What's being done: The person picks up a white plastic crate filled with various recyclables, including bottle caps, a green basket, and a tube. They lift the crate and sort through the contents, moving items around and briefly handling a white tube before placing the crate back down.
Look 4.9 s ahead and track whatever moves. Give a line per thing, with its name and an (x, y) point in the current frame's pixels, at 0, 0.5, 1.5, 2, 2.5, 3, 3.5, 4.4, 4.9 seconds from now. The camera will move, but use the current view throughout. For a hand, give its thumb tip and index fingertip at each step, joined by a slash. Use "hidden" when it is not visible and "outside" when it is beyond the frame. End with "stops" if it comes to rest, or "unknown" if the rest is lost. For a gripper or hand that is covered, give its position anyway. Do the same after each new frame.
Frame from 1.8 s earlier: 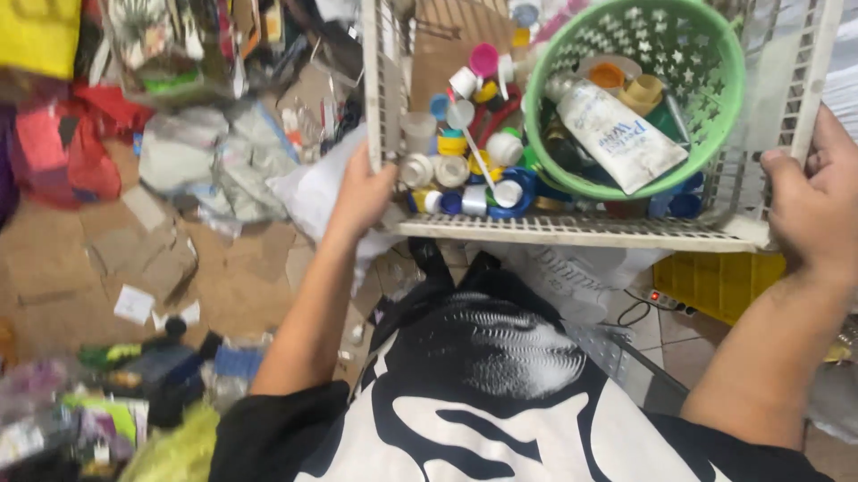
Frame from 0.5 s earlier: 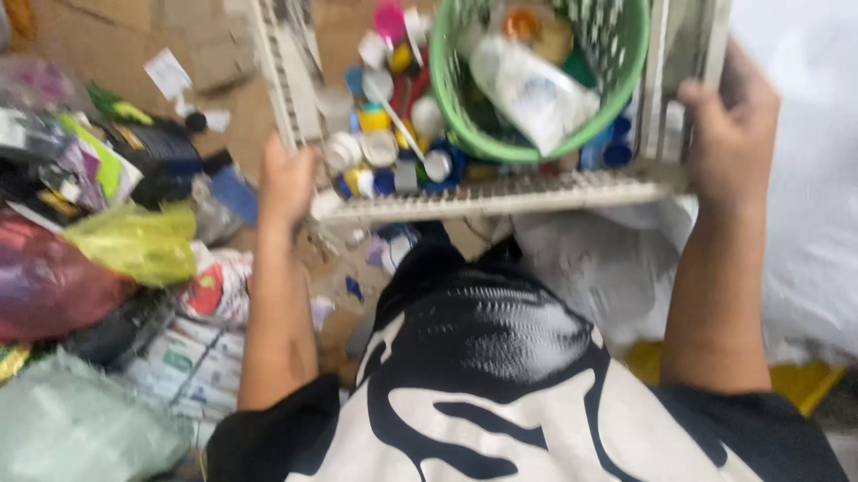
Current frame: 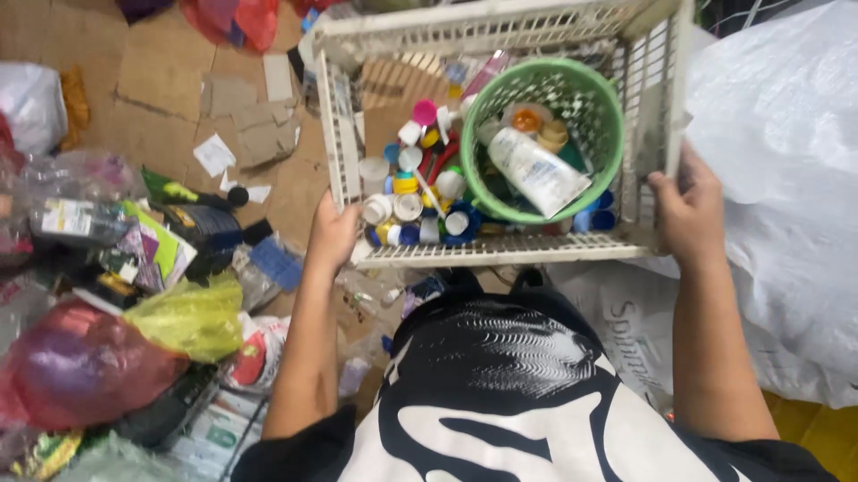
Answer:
white plastic crate of recyclables: (501, 137) (473, 140) (528, 159) (412, 166) (385, 160) (402, 144) (314, 86) (328, 91) (364, 60)
left hand: (356, 210)/(358, 189) (352, 223)/(352, 205) (401, 211)/(397, 199) (293, 194)/(296, 178) (262, 191)/(267, 179) (274, 181)/(276, 172) (201, 95)/(209, 92) (220, 64)/(228, 62) (246, 40)/(254, 34)
right hand: (652, 177)/(660, 133) (622, 176)/(630, 134) (661, 183)/(664, 145) (517, 207)/(529, 173) (490, 207)/(501, 172) (517, 198)/(528, 162) (402, 158)/(426, 127) (401, 157)/(421, 148) (438, 128)/(458, 122)

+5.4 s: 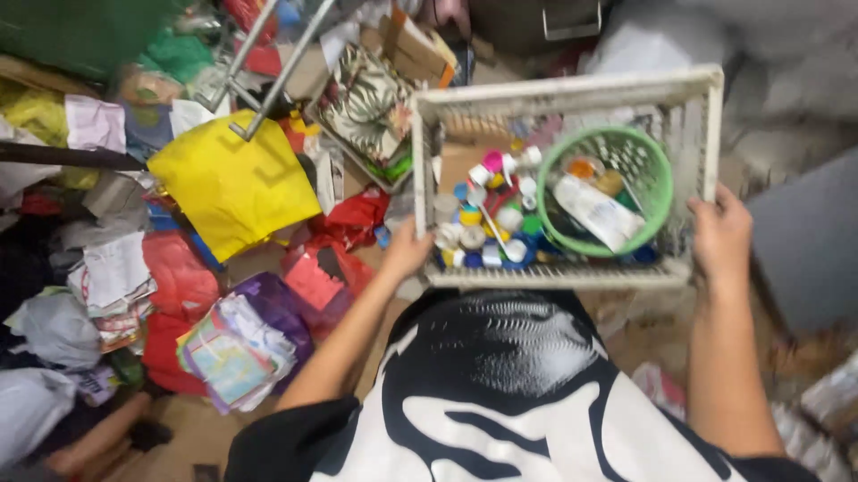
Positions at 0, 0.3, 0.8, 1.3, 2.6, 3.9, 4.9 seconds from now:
white plastic crate of recyclables: (563, 182) (467, 197) (472, 200) (521, 211) (708, 353) outside outside
left hand: (431, 236)/(424, 218) (358, 224)/(357, 215) (357, 231)/(361, 222) (404, 230)/(403, 219) (566, 291)/(566, 281) (762, 236)/(742, 232) (791, 232)/(783, 212)
right hand: (692, 201)/(697, 184) (576, 238)/(583, 221) (559, 244)/(565, 228) (611, 262)/(616, 250) (732, 417)/(733, 410) (854, 390)/(843, 387) (830, 324)/(823, 323)

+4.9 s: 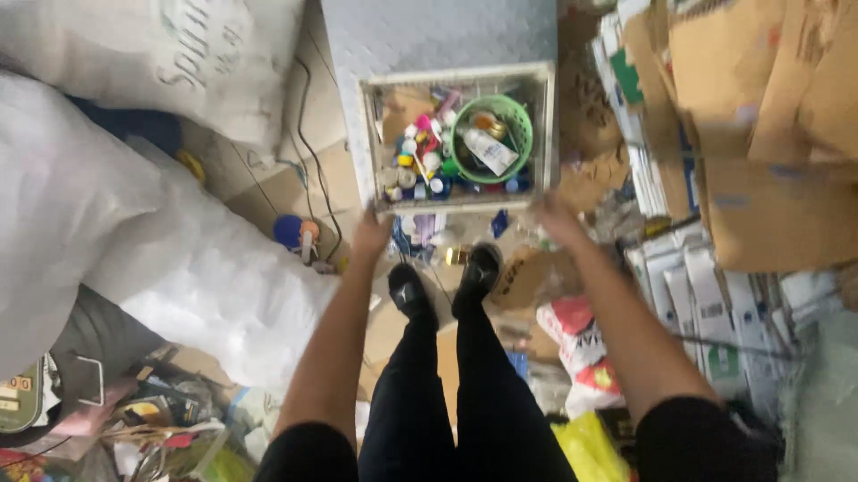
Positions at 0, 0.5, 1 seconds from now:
left hand: (390, 213)/(371, 198) (379, 320)/(363, 301) (287, 343)/(276, 327)
right hand: (530, 208)/(537, 194) (468, 300)/(466, 291) (417, 318)/(417, 309)

